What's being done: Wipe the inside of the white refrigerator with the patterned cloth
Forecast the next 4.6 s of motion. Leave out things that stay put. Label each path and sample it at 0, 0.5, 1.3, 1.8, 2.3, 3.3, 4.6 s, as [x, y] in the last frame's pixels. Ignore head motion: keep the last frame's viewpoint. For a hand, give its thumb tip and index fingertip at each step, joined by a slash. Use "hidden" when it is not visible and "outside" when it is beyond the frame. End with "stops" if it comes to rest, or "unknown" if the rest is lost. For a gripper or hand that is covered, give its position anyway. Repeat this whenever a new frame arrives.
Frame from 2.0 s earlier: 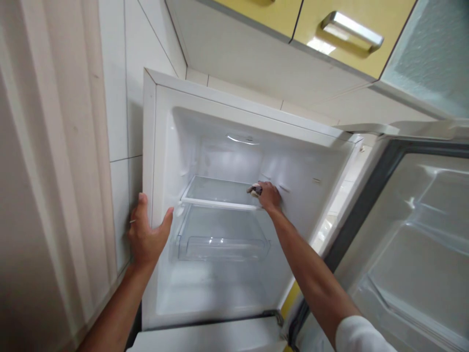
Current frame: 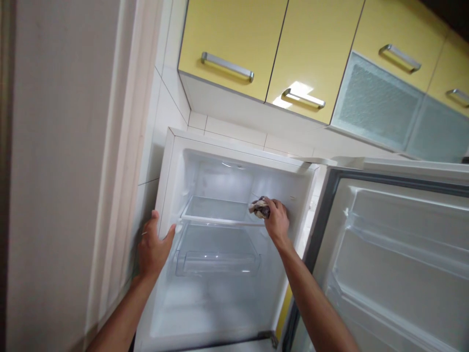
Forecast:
patterned cloth: [260, 207] [253, 193] [270, 181] [255, 177] [238, 178] [194, 184] [196, 189]
right hand: [271, 212]/[264, 200] [257, 195]/[253, 189] [268, 187]/[266, 180] [259, 181]/[263, 174] [240, 173]/[249, 177] [192, 185]/[194, 175] [198, 190]/[197, 183]

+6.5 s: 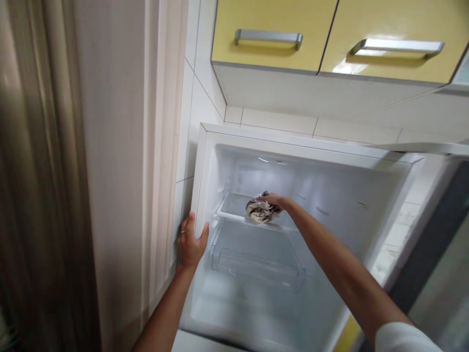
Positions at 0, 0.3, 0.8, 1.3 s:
patterned cloth: [262, 208] [264, 252] outside outside
right hand: [255, 199]/[261, 205] [255, 236]/[258, 239] outside outside

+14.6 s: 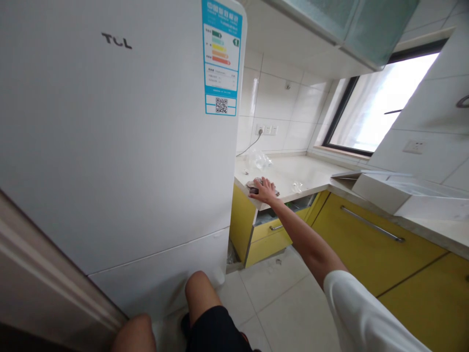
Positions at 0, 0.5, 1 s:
patterned cloth: [258, 189] [258, 186] [245, 217]
right hand: [250, 193]/[255, 179] [258, 191]/[258, 180] [248, 224]/[251, 208]

